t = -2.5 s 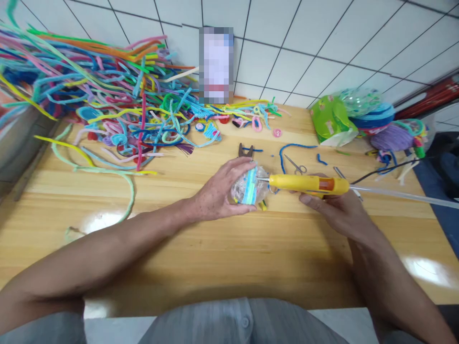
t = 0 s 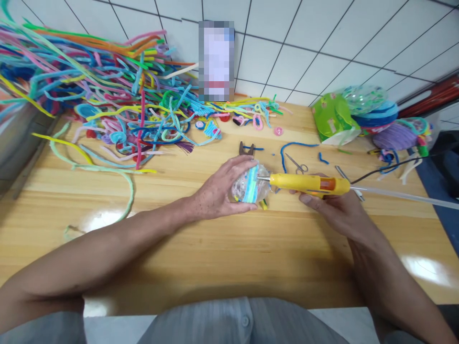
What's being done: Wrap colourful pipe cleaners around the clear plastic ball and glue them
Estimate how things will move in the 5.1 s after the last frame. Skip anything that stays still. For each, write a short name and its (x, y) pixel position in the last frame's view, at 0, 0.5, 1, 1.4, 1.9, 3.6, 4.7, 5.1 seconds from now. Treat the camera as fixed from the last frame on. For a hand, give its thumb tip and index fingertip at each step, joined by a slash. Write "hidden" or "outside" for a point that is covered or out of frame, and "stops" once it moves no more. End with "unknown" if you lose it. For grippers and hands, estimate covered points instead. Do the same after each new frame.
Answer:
yellow hot glue gun: (313, 183) (312, 187) (312, 189) (312, 186) (311, 179) (381, 176) (393, 182) (393, 182)
long dark blue pipe cleaner: (286, 144) (286, 144) (286, 144) (286, 144) (286, 144) (286, 144) (280, 129) (274, 131)
left hand: (255, 212)/(260, 163) (255, 213)/(261, 162) (256, 213)/(261, 162) (256, 213)/(261, 162) (255, 212)/(261, 163) (252, 203)/(259, 164) (254, 207)/(261, 164) (254, 210)/(261, 166)
right hand: (296, 195)/(290, 193) (296, 197)/(290, 195) (297, 198)/(290, 197) (296, 197)/(289, 196) (297, 192)/(289, 190) (373, 193)/(386, 199) (267, 171)/(281, 177) (260, 173)/(275, 177)

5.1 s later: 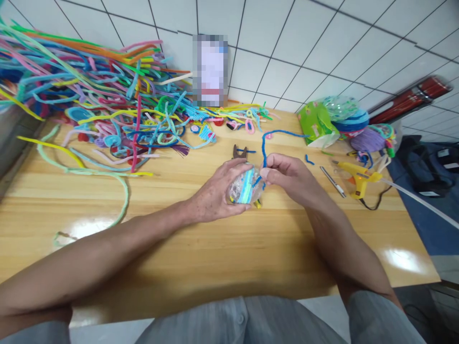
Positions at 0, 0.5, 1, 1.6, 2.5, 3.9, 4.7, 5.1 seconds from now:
long dark blue pipe cleaner: (265, 135) (259, 133) (259, 134) (257, 132) (257, 130) (275, 142) stops
left hand: (249, 208)/(255, 166) (250, 206)/(256, 169) (248, 198)/(253, 176) (246, 199)/(250, 177) (246, 203)/(250, 179) (247, 202)/(248, 180) (246, 205)/(249, 182) (243, 204)/(250, 183)
right hand: (254, 172)/(267, 176) (251, 180)/(262, 178) (249, 186)/(261, 187) (250, 185)/(259, 182) (247, 186)/(259, 183) (250, 178)/(246, 176) stops

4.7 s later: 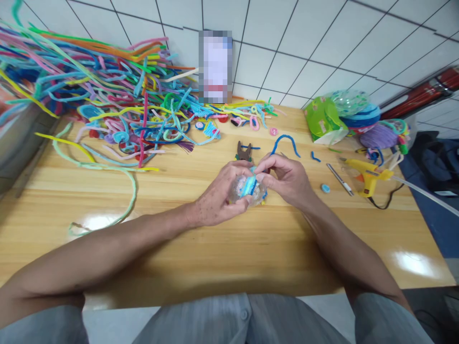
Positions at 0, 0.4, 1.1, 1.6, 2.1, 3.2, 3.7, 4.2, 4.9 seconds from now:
long dark blue pipe cleaner: (278, 139) (277, 140) (279, 141) (275, 137) (272, 144) (272, 145) (274, 146) stops
left hand: (250, 201)/(253, 178) (248, 199)/(255, 179) (249, 201)/(254, 168) (250, 198)/(254, 167) (251, 199)/(255, 170) (250, 196)/(252, 166) stops

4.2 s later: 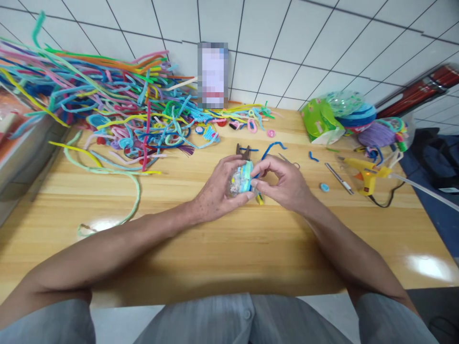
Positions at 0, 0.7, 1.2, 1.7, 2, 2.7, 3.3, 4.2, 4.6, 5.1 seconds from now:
right hand: (251, 180)/(252, 178) (250, 178)/(251, 174) (248, 178)/(250, 175) (249, 178)/(250, 175) (251, 177)/(252, 176) (245, 178)/(251, 175) (249, 177)/(248, 169) (249, 177)/(246, 169) (249, 174)/(250, 169) (247, 177)/(250, 172)

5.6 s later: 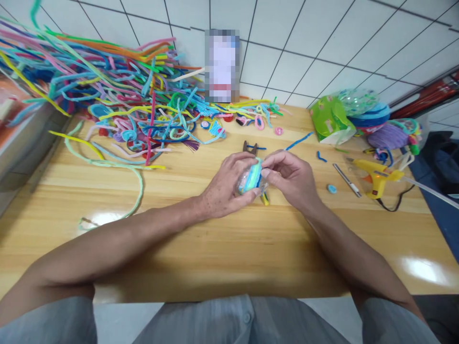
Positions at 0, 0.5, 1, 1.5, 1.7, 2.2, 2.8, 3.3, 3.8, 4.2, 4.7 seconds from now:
left hand: (257, 192)/(261, 164) (257, 194)/(262, 160) (259, 194)/(261, 165) (260, 198)/(260, 167) (259, 193)/(259, 168) (261, 210)/(265, 162) (261, 209)/(261, 162) (258, 196)/(258, 158) (259, 191)/(259, 162) stops

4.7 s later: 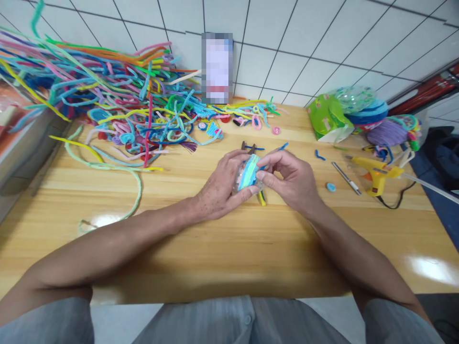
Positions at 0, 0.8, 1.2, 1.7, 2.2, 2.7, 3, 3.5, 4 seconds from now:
long dark blue pipe cleaner: (281, 148) (257, 176) (254, 180) (255, 178) (254, 180) stops

